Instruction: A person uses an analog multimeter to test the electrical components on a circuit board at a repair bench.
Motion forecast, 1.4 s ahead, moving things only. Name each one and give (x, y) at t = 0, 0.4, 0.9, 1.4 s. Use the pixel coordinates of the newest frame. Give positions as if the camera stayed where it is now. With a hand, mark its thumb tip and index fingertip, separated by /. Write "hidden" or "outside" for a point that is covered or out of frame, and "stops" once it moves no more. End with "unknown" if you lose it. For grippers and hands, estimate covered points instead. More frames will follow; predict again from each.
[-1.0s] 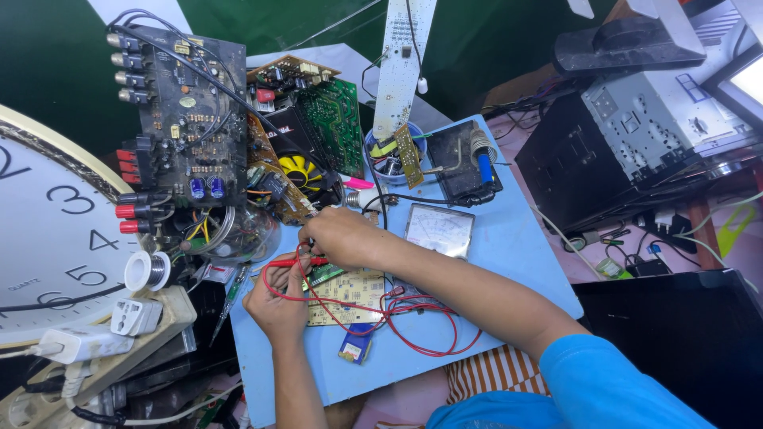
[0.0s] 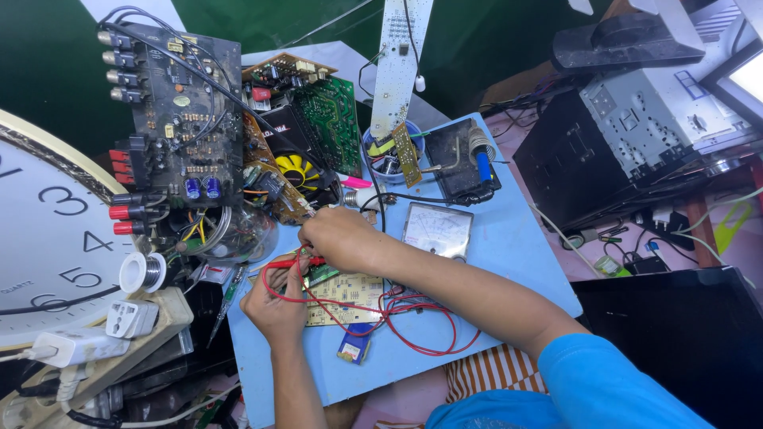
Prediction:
right hand: (315, 252)/(317, 248) (323, 252)/(319, 251) (326, 253)/(323, 255) (339, 244)/(329, 252)

